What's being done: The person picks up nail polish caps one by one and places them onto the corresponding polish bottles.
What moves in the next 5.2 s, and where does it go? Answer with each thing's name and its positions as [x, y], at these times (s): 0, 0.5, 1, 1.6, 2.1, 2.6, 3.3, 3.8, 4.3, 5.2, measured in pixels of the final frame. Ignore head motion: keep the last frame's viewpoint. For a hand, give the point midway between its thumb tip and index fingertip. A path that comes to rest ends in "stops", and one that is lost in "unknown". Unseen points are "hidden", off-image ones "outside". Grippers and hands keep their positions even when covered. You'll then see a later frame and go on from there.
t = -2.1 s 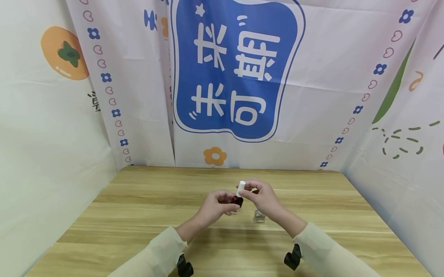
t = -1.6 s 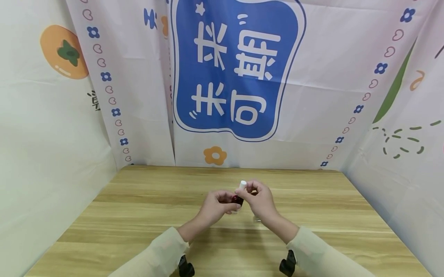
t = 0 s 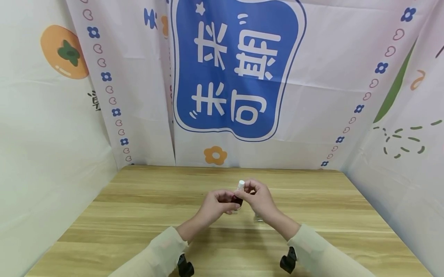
dark red nail polish bottle: [237, 200] [237, 200] [238, 200] [238, 200] [236, 199] [238, 201] [237, 201] [238, 201] [234, 200] [227, 208]
white nail polish cap with brush: [241, 186] [240, 188] [241, 187] [241, 186] [239, 185] [239, 187] [240, 188] [241, 187] [237, 187] [230, 196]
left hand: [234, 202] [233, 202] [234, 202] [234, 201] [232, 201] [233, 202] [232, 202] [232, 203] [229, 202] [224, 209]
right hand: [233, 192] [230, 190] [231, 190] [233, 190] [232, 185] [230, 188] [231, 189] [233, 190] [230, 190] [223, 199]

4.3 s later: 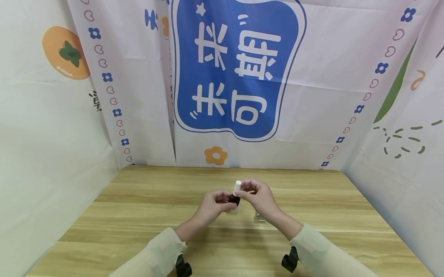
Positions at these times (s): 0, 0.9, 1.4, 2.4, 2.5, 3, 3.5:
dark red nail polish bottle: [234, 200] [228, 208] [225, 213] [223, 217] stops
white nail polish cap with brush: [237, 187] [231, 196] [227, 202] [224, 206] stops
left hand: [229, 202] [224, 209] [221, 214] [219, 218] stops
right hand: [231, 189] [223, 199] [220, 204] [217, 208] [217, 208] unknown

